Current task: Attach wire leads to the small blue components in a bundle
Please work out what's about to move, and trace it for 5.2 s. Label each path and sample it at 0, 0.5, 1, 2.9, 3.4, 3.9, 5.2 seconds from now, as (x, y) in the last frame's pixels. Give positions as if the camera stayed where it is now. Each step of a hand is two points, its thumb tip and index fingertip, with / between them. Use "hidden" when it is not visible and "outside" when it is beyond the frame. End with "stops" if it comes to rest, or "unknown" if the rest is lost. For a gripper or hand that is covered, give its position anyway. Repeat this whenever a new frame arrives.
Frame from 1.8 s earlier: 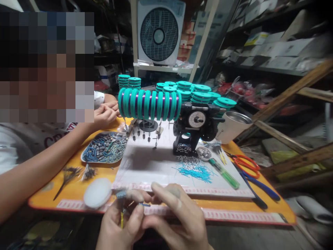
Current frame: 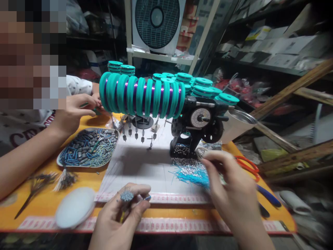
bundle of blue-tipped wires with yellow tie: (126, 201) (127, 203) (126, 201) (128, 203) (128, 201) (127, 200) (122, 193)
small blue cylindrical component: (148, 199) (149, 200) (147, 201) (148, 202) (148, 201) (148, 199) (143, 188)
left hand: (145, 196)/(146, 190) (147, 196)/(150, 198) (144, 197)/(148, 198) (148, 199)/(151, 206) unknown
right hand: (204, 162)/(201, 161) (154, 194)/(152, 197) (155, 201)/(150, 199) unknown

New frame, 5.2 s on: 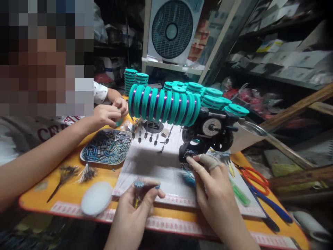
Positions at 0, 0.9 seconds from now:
bundle of blue-tipped wires with yellow tie: (138, 189) (126, 200)
small blue cylindrical component: (157, 187) (142, 198)
left hand: (159, 185)/(156, 186) (151, 200)/(149, 192)
right hand: (195, 174)/(185, 161) (159, 211)/(149, 203)

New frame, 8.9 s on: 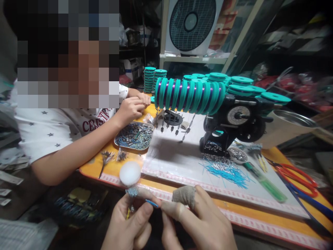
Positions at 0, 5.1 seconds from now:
bundle of blue-tipped wires with yellow tie: (132, 195) (70, 174)
left hand: (152, 201)/(153, 201) (81, 168)/(90, 165)

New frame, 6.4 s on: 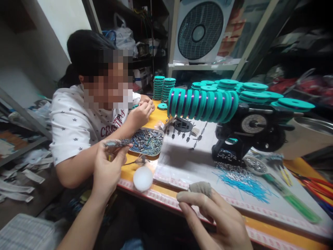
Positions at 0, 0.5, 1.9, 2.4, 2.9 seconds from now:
bundle of blue-tipped wires with yellow tie: (110, 146) (107, 141) (164, 212) (172, 222) hidden
short bundle of dark-tipped wire leads: (124, 143) (118, 136) (176, 208) (184, 212) (179, 211)
left hand: (132, 149)/(123, 145) (126, 135)/(125, 136) (196, 214)/(180, 207) (199, 218)/(184, 217) unknown

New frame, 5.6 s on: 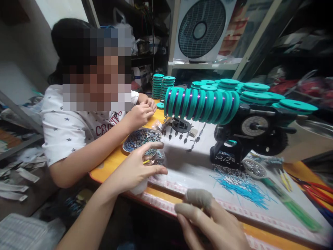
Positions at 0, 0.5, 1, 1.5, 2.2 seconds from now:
bundle of blue-tipped wires with yellow tie: (148, 159) hidden hidden hidden (133, 175)
short bundle of dark-tipped wire leads: (159, 158) (159, 165) stops
left hand: (167, 166)/(164, 149) (148, 137)/(159, 146) unknown
right hand: (182, 208)/(174, 207) (164, 178)/(161, 185) (175, 199)/(165, 195) (176, 205)/(164, 205) (175, 216)/(162, 218)

